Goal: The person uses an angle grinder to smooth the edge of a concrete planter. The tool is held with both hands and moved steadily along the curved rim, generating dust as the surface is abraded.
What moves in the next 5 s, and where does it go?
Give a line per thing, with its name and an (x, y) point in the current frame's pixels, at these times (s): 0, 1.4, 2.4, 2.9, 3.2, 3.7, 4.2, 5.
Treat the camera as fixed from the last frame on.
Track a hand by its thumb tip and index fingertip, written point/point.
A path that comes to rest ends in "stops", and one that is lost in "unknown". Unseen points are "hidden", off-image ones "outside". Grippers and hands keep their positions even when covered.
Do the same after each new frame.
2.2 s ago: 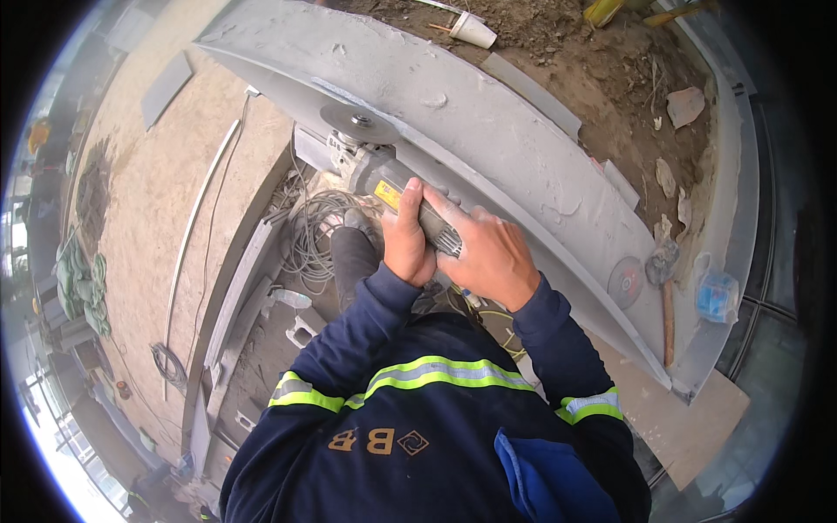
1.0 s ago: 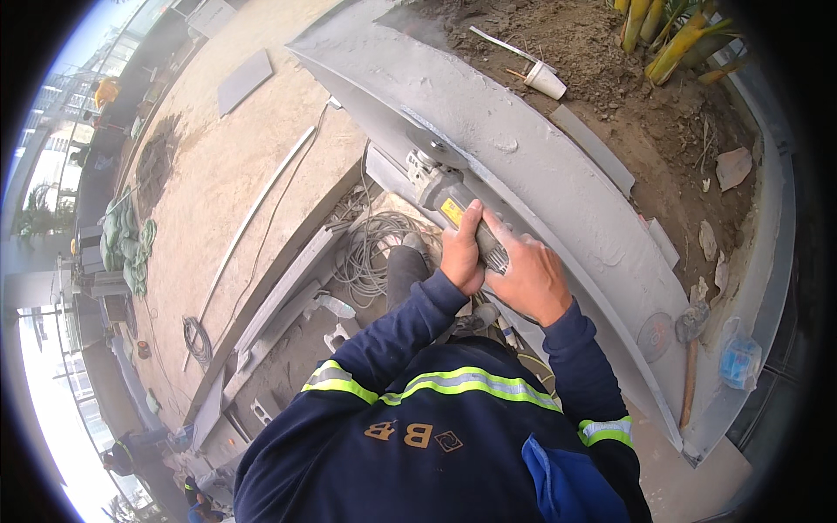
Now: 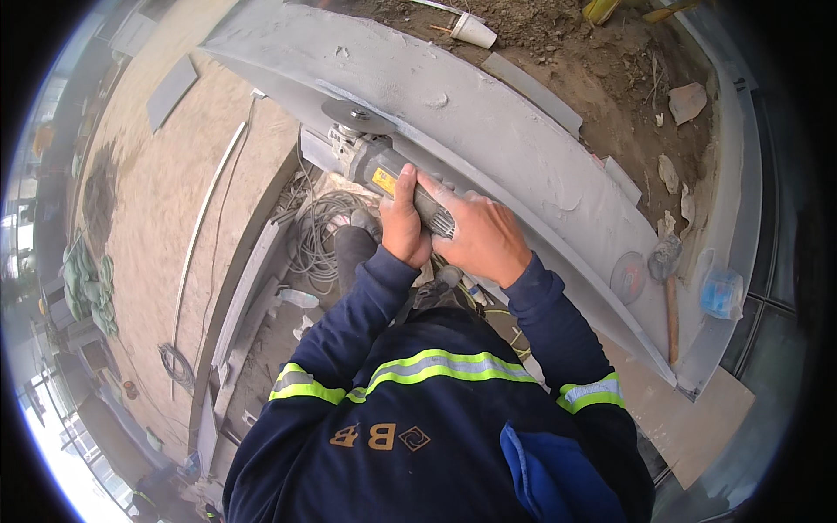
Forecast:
gray angle grinder: (387, 170) (388, 169) (402, 184) (387, 165) (409, 192) (399, 177) (390, 162) (401, 178)
left hand: (400, 168)/(424, 174) (397, 169)/(422, 174) (414, 183)/(436, 187) (395, 164)/(419, 170) (420, 190)/(442, 191) (410, 174)/(432, 179) (401, 162)/(423, 167) (412, 175)/(435, 181)
right hand: (441, 240)/(420, 168) (440, 235)/(420, 172) (454, 254)/(434, 188) (439, 233)/(418, 169) (464, 260)/(442, 196) (448, 244)/(432, 180) (438, 232)/(421, 168) (450, 246)/(434, 182)

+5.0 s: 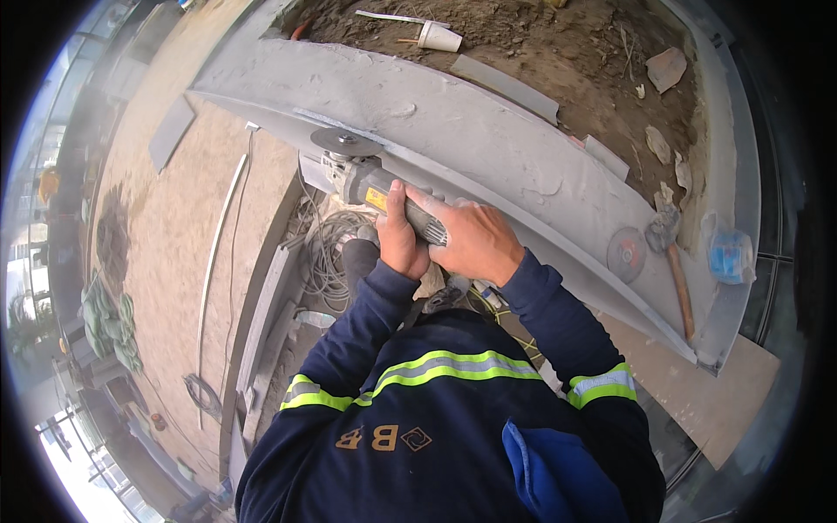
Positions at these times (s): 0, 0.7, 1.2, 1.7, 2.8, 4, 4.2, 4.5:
gray angle grinder: (381, 188) (381, 188) (378, 182) (395, 200) (401, 210) (386, 187) (406, 208) (387, 189)
left hand: (391, 184)/(415, 187) (394, 184)/(414, 184) (387, 179)/(410, 179) (405, 196)/(428, 197) (412, 207)/(432, 209) (398, 182)/(420, 185) (418, 201)/(438, 202) (400, 182)/(419, 184)
right hand: (435, 246)/(412, 187) (436, 246)/(411, 186) (440, 239)/(409, 181) (456, 259)/(427, 198) (459, 268)/(430, 209) (443, 245)/(418, 186) (464, 267)/(441, 207) (443, 248)/(421, 188)

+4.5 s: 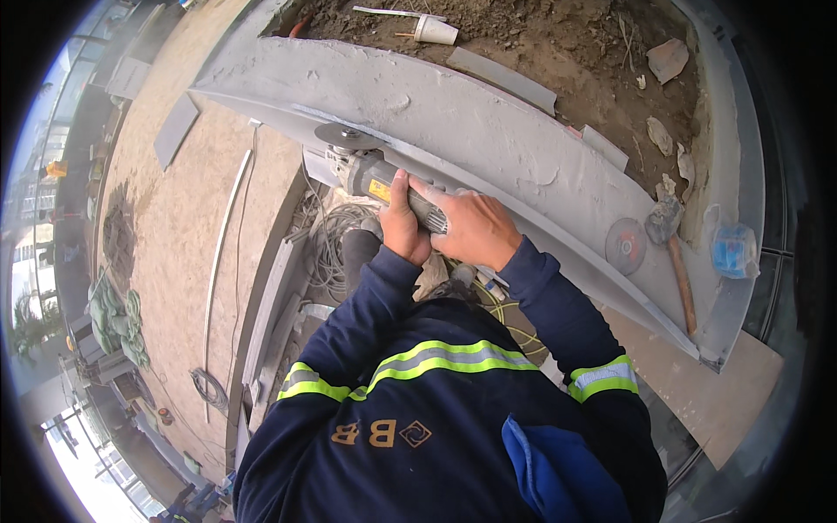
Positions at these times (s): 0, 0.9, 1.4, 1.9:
gray angle grinder: (383, 180) (402, 193) (385, 177) (429, 150)
left hand: (396, 173)/(416, 175) (420, 186)/(434, 188) (407, 172)/(417, 174) (460, 169)/(461, 152)
right hand: (438, 238)/(417, 179) (456, 249)/(433, 187) (442, 229)/(418, 174) (472, 241)/(475, 185)

